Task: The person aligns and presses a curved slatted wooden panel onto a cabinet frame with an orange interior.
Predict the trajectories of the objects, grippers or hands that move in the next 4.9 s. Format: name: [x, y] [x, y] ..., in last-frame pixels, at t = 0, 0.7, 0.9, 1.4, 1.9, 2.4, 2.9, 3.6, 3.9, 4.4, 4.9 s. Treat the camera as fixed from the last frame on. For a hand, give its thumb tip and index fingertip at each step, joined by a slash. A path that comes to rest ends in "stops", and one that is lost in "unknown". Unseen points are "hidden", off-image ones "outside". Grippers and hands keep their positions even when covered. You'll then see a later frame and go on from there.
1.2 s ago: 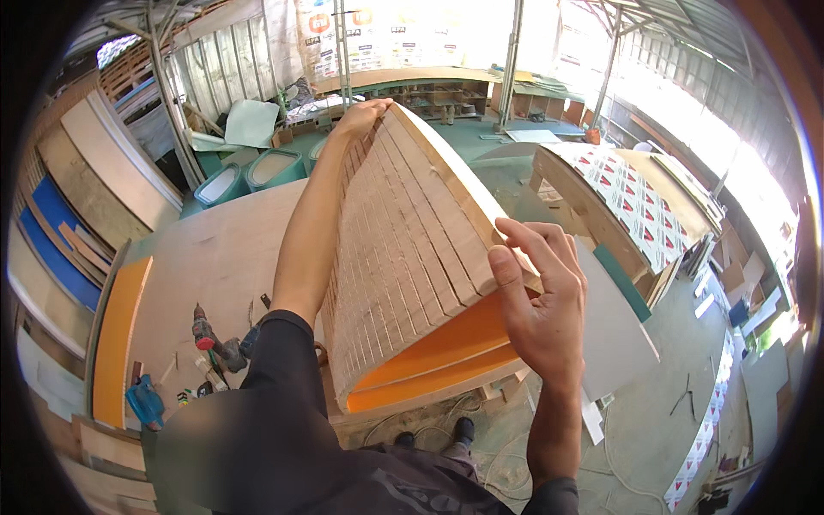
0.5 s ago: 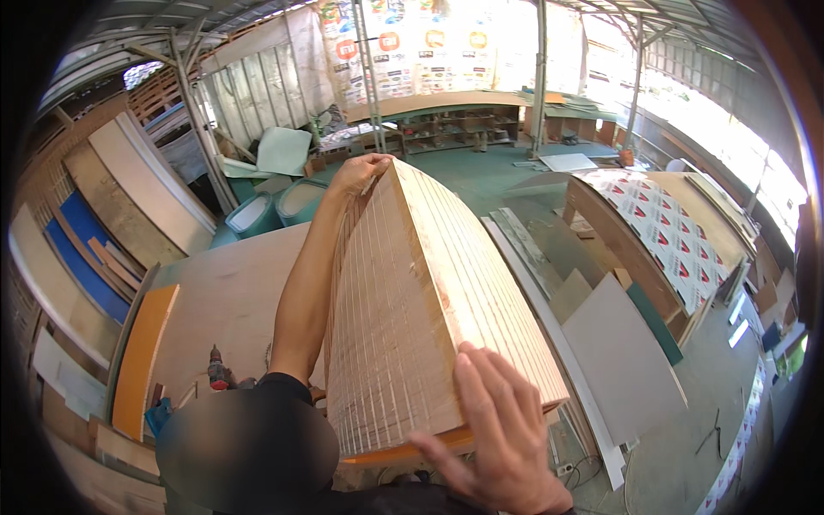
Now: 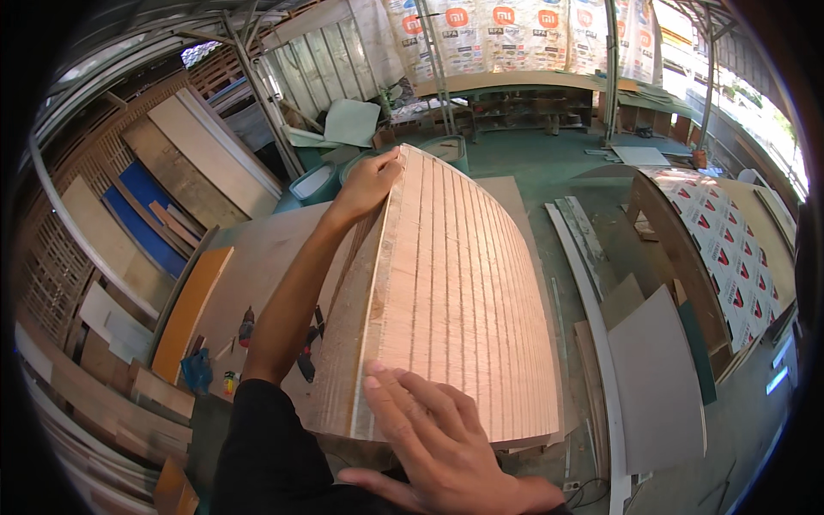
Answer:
curved slatted wooden panel: [438, 296] [452, 306] [446, 303] [407, 297] [407, 310] [389, 328] [378, 336] [390, 324] [379, 329] [376, 339] [376, 336]
left hand: [399, 162]/[395, 151] [397, 166]/[386, 145] [404, 167]/[388, 148] [411, 161]/[400, 144] [422, 153]/[420, 139] [432, 165]/[424, 155] [403, 180]/[405, 163] [406, 180]/[416, 164] [400, 196]/[407, 175] [407, 208]/[407, 183] [402, 208]/[407, 184]
right hand: [354, 478]/[378, 385] [393, 479]/[367, 424] [389, 478]/[365, 416] [362, 469]/[385, 348] [409, 432]/[396, 394] [410, 425]/[401, 393] [381, 425]/[395, 393] [373, 434]/[393, 390] [370, 433]/[393, 392] [370, 435]/[385, 394] [378, 433]/[388, 393]

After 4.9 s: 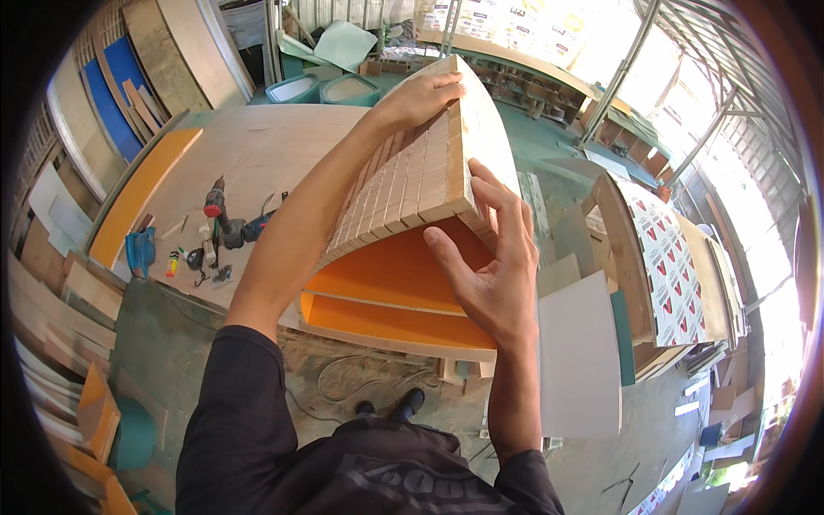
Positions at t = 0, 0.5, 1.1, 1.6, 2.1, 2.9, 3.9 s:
curved slatted wooden panel: [429, 165] [430, 164] [442, 158] [439, 157] [435, 162] [453, 160] [409, 160]
left hand: [461, 88]/[457, 79] [462, 89]/[456, 76] [464, 88]/[463, 81] [464, 91]/[461, 78] [462, 91]/[457, 77] [466, 130]/[468, 118] [544, 477]/[533, 468]
right hand: [438, 233]/[472, 183] [436, 233]/[472, 186] [440, 232]/[472, 187] [451, 235]/[477, 188] [465, 220]/[474, 187] [460, 229]/[476, 190] [404, 416]/[405, 414]

